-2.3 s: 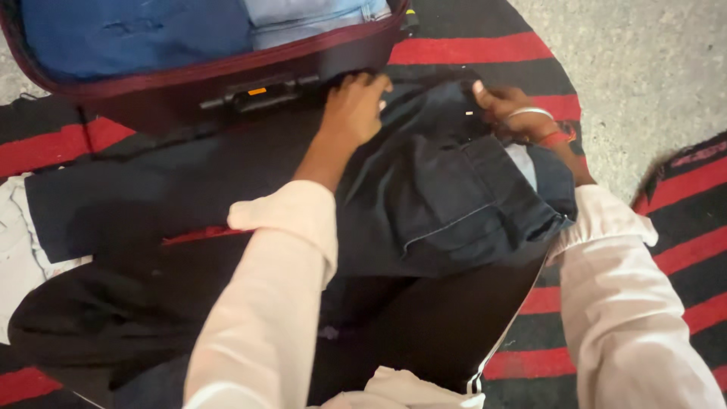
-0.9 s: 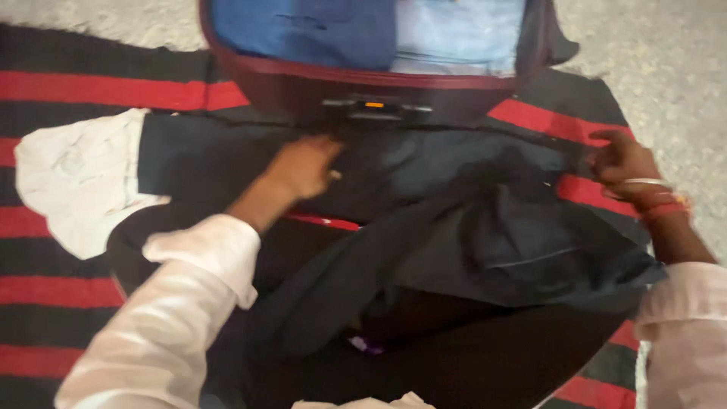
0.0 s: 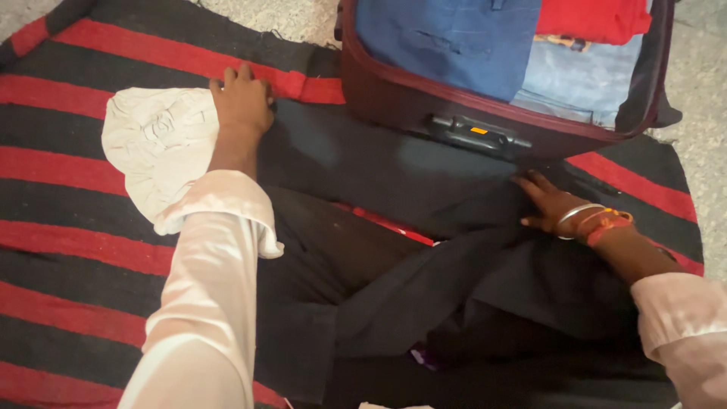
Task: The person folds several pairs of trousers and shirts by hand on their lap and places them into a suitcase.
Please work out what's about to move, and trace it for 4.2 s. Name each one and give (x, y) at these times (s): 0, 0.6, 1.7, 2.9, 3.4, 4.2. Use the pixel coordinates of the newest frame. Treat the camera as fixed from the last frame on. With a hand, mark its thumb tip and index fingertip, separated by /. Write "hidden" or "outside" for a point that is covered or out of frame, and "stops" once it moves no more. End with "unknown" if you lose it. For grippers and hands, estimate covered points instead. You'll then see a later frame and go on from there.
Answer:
dark navy trousers: (426, 193) (429, 192) (473, 202) (458, 191) (458, 191) (480, 199)
left hand: (268, 106)/(268, 96) (259, 100)/(261, 85) (436, 238)/(456, 187) (302, 165)/(295, 102) (316, 163)/(308, 98) (357, 189)/(362, 123)
right hand: (522, 220)/(518, 179) (535, 190)/(547, 163) (506, 278)/(500, 245) (359, 187)/(374, 138) (405, 182)/(425, 145) (550, 223)/(565, 193)

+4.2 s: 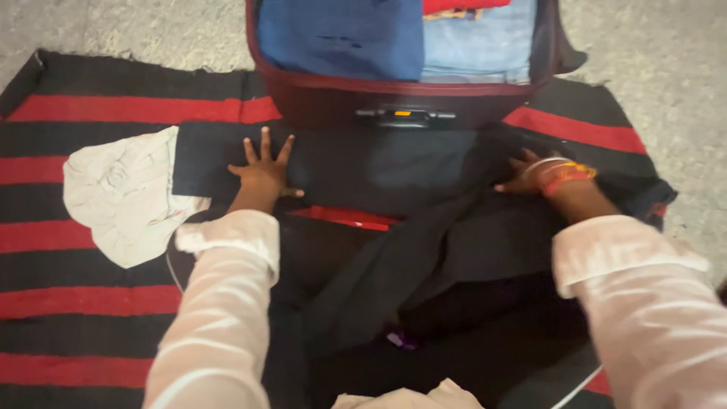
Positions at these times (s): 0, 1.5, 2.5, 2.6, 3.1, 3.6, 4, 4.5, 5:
dark navy trousers: (415, 182) (419, 180) (402, 183) (410, 185) (454, 189) (448, 200) (440, 202) (435, 197) (434, 194)
left hand: (302, 198)/(293, 135) (345, 187)/(345, 139) (316, 188)/(315, 159) (382, 225)/(384, 198) (470, 306)/(470, 241) (350, 338)/(362, 295) (318, 368)/(313, 318) (250, 336)/(262, 274) (311, 332)/(311, 310)
right hand: (490, 189)/(502, 157) (474, 173)/(501, 129) (629, 161)/(616, 145) (647, 187)/(613, 155) (654, 221)/(642, 189) outside/(697, 198) (693, 186)/(662, 190) (642, 151)/(627, 161) (621, 143)/(612, 152)

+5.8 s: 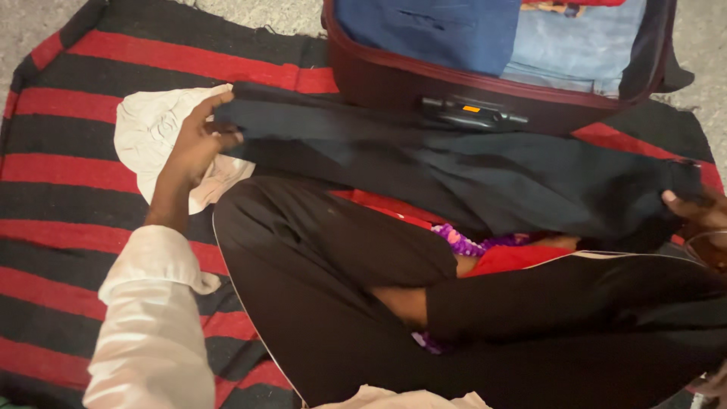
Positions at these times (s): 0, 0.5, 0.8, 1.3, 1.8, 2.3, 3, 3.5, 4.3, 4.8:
dark navy trousers: (454, 170) (449, 148) (449, 169) (449, 173) (450, 171) (434, 173) (443, 166) (443, 161) (450, 177) (443, 177)
left hand: (230, 137)/(222, 99) (189, 75)/(193, 82) (226, 104)/(204, 88) (232, 106)/(211, 84) (240, 114)/(237, 91) (354, 136)/(351, 111) (443, 189)/(445, 149) (421, 197)/(413, 127) (300, 150)/(296, 110) (297, 153)/(302, 108)
right hand: (657, 197)/(651, 204) (662, 197)/(658, 203) (649, 199)/(646, 203) (649, 198)/(666, 209) (606, 197)/(624, 157) (565, 160)/(579, 149) (450, 187)/(467, 150) (457, 172)/(485, 140) (321, 167)/(324, 124) (600, 200)/(612, 167)

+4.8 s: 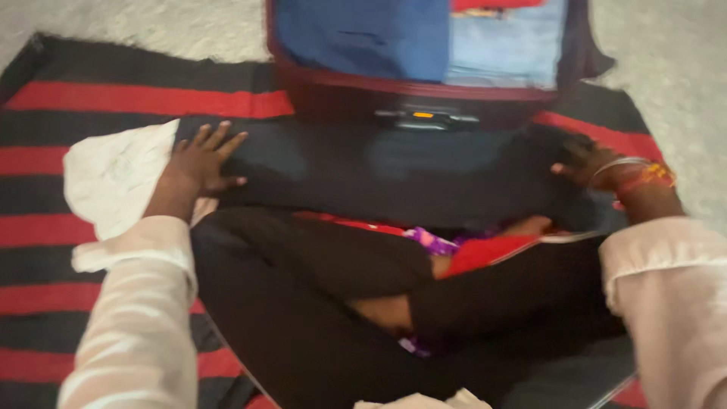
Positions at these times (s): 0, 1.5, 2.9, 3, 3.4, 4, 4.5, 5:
dark navy trousers: (403, 176) (407, 173) (404, 175) (402, 175) (393, 175) (406, 178) (415, 180) (450, 182)
left hand: (251, 174)/(249, 127) (522, 210)/(527, 178) (251, 176)/(215, 118) (242, 180)/(199, 123) (237, 194)/(189, 134) (209, 155)/(170, 137) (218, 153)/(212, 139) (350, 163)/(337, 145)
right hand: (551, 177)/(557, 145) (596, 146)/(610, 119) (395, 191)/(413, 145) (371, 194)/(385, 148) (361, 198)/(361, 159) (377, 198)/(381, 174) (381, 200)/(382, 180) (394, 182)/(390, 173)

